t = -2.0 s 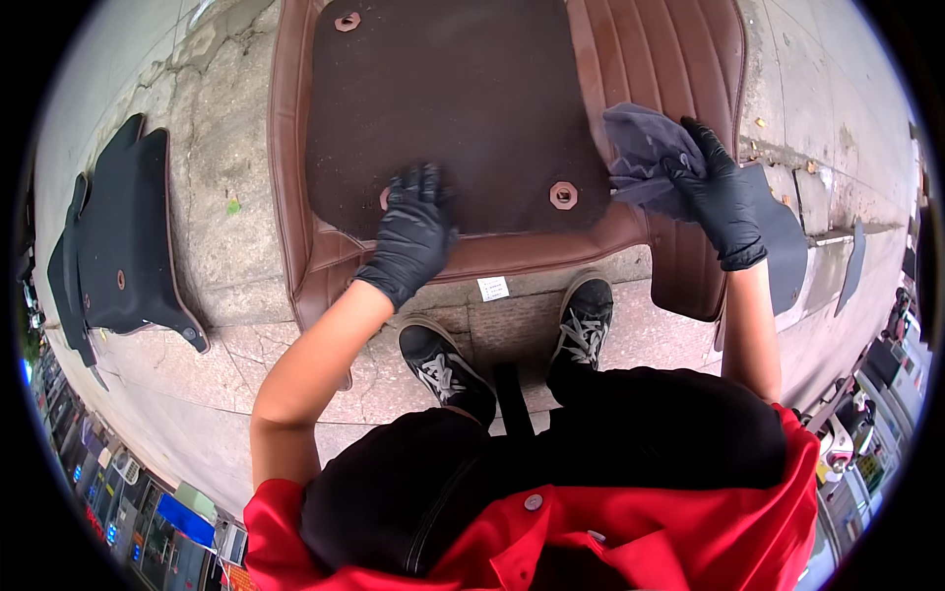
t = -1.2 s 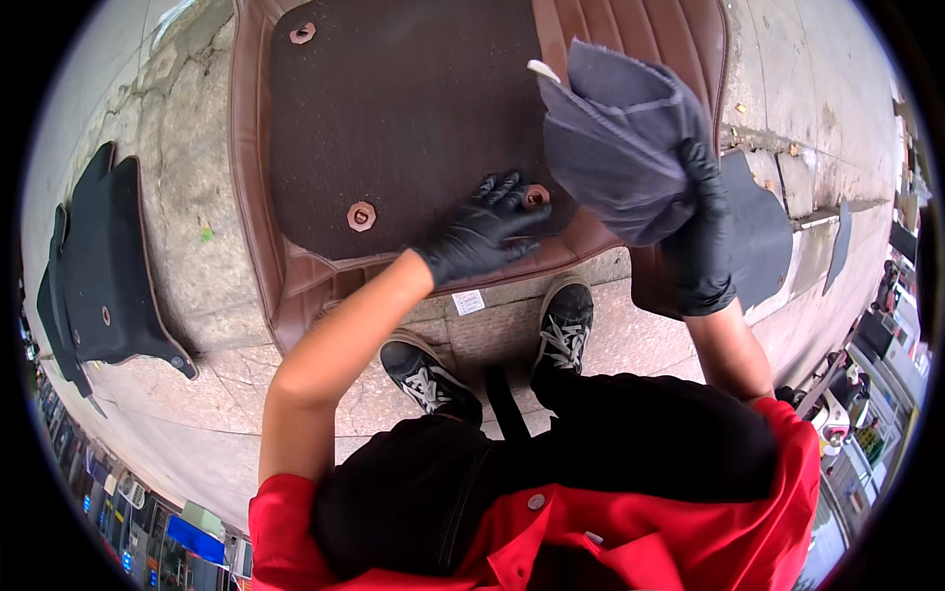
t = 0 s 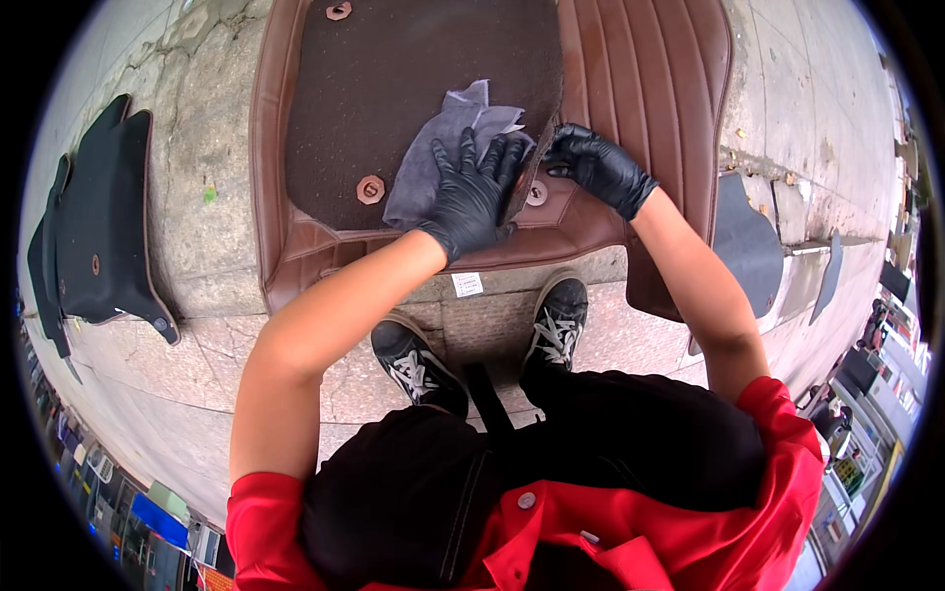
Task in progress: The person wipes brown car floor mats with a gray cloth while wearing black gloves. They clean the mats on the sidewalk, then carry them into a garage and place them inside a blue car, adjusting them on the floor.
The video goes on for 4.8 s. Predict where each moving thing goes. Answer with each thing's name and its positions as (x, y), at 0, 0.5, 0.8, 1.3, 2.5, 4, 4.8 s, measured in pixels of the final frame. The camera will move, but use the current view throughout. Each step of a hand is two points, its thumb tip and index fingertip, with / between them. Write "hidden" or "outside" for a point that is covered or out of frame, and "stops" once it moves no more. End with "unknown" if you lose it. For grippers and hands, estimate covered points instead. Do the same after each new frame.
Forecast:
gray cloth: (455, 148) (458, 195) stops
left hand: (512, 219)/(517, 145) (498, 196)/(513, 149) (510, 223)/(543, 186) (503, 222)/(540, 199) (515, 234)/(532, 206) (400, 233)/(385, 195) (407, 239)/(402, 194)
right hand: (569, 140)/(557, 137) (538, 194)/(538, 185) (563, 199)/(557, 179) (550, 202)/(558, 164) (532, 195)/(546, 192) (388, 197)/(384, 196) (394, 191)/(388, 194)

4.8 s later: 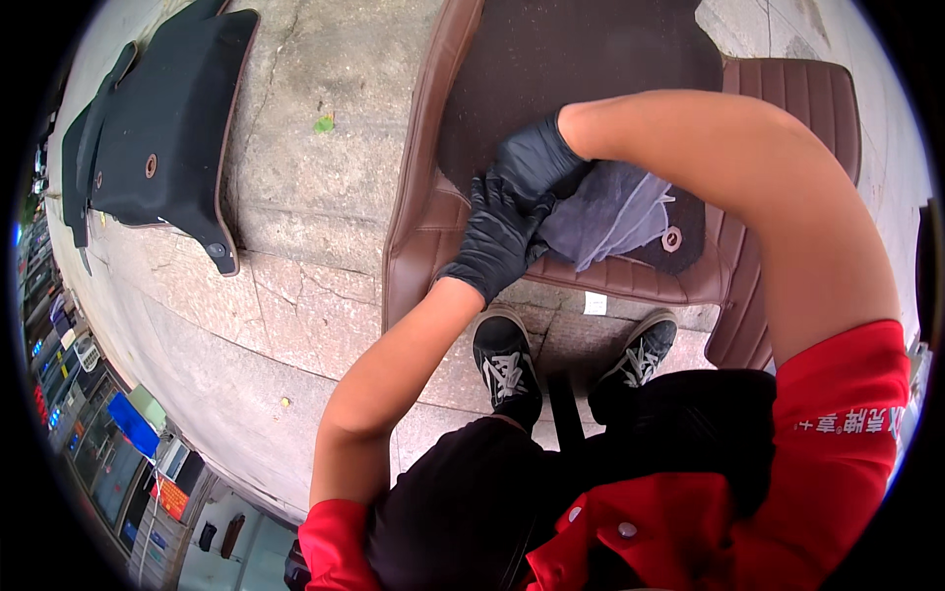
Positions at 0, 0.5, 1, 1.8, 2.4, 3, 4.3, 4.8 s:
left hand: (541, 241)/(550, 196) (539, 238)/(548, 189) (531, 225)/(538, 185) (531, 223)/(539, 185) (533, 136)/(522, 77) (529, 134)/(524, 81) outside outside
right hand: (543, 191)/(536, 192) (538, 185)/(534, 183) (534, 183)/(538, 173) (526, 186)/(520, 181) outside outside (526, 1)/outside (528, 1)/outside

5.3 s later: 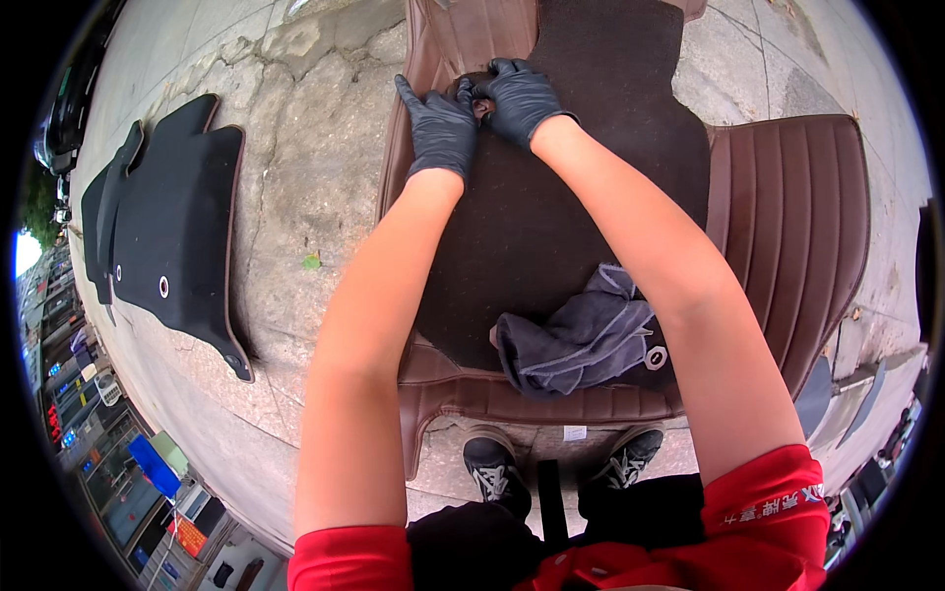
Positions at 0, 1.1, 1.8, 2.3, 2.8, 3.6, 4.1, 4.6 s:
left hand: (472, 114)/(460, 86) (479, 129)/(467, 96) (473, 123)/(444, 74) (460, 106)/(441, 69) (502, 156)/(510, 131) (434, 97)/(427, 52) (499, 149)/(492, 99) (503, 155)/(486, 107)
right hand: (485, 109)/(477, 87) (484, 124)/(473, 99) (489, 100)/(496, 62) (493, 92)/(492, 65) (493, 72)/(506, 67) (518, 43)/(514, 33) (508, 103)/(499, 95) (479, 100)/(482, 96)

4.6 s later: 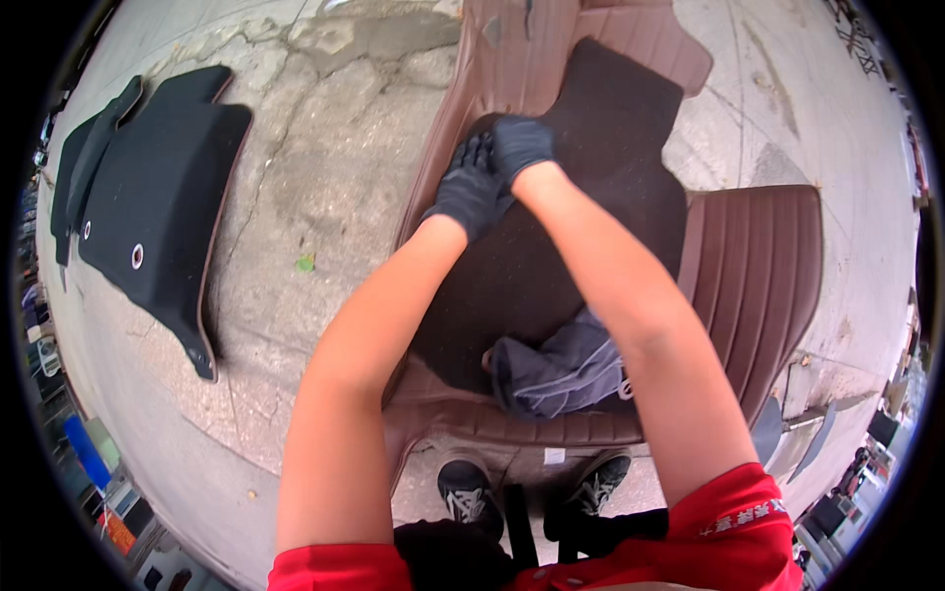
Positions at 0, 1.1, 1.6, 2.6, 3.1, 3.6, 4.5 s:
left hand: (508, 195)/(500, 149) (534, 195)/(519, 156) (508, 174)/(508, 148) (515, 158)/(510, 149) (520, 159)/(515, 146) (519, 161)/(516, 144) (523, 174)/(521, 146)

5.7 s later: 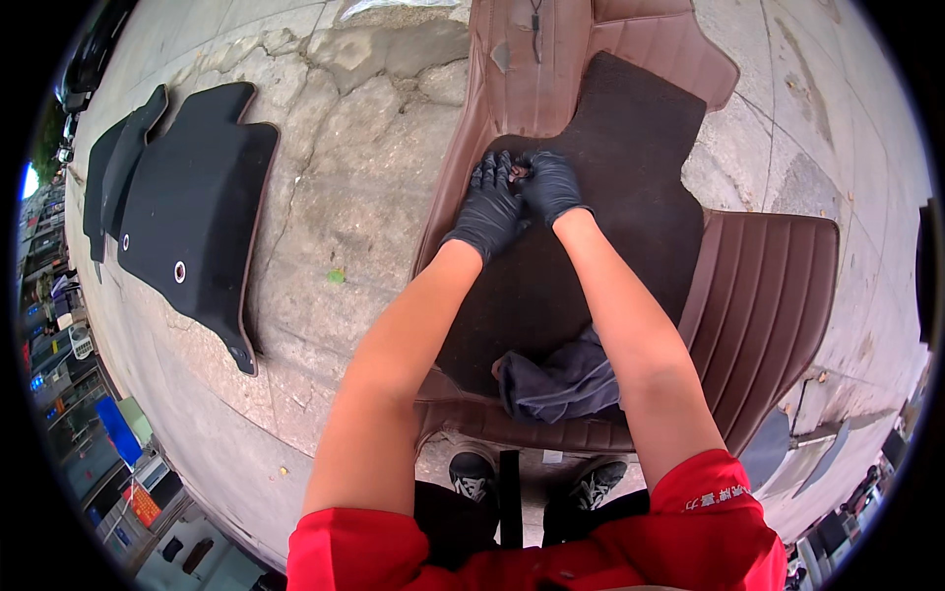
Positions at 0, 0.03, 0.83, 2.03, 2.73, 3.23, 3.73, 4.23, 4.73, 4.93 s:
brown car floor mat with dark carpet insert: (588, 263) (588, 263) (588, 263) (588, 263) (588, 263) (588, 263) (588, 263) (588, 263) (589, 315) (597, 306)
left hand: (521, 220)/(521, 169) (522, 219)/(521, 168) (514, 209)/(519, 164) (503, 213)/(519, 167) (546, 188)/(546, 154) (544, 172)/(543, 158) (537, 198)/(531, 166) (519, 202)/(527, 160) (391, 373)/(368, 342) (396, 391)/(389, 364)
right hand: (522, 176)/(520, 161) (522, 174)/(520, 160) (519, 169)/(522, 155) (526, 156)/(525, 148) (516, 146)/(514, 140) (507, 148)/(513, 141) (499, 157)/(501, 153) (558, 212)/(568, 182) (545, 402)/(560, 347) (547, 407)/(555, 367)

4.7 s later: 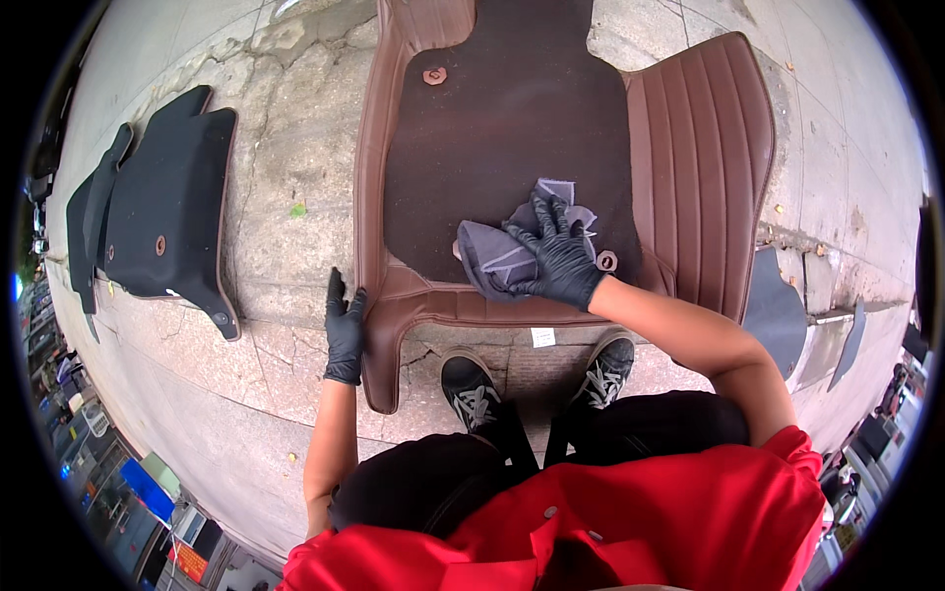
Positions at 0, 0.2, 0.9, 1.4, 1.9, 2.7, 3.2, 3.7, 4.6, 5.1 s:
gray cloth: (523, 244) (531, 254) (708, 256) (747, 190) (706, 301) hidden hidden hidden outside outside
brown car floor mat with dark carpet insert: (524, 163) (535, 162) (565, 138) (541, 151) (530, 150) hidden hidden hidden outside outside
left hand: (361, 291)/(336, 267) (371, 312)/(362, 291) (366, 304)/(363, 306) (366, 304)/(366, 306) (374, 302)/(373, 304) unknown
right hand: (521, 286)/(517, 221) (522, 287)/(518, 241) (711, 285)/(732, 256) (760, 218)/(773, 189) (709, 317)/(745, 290) unknown

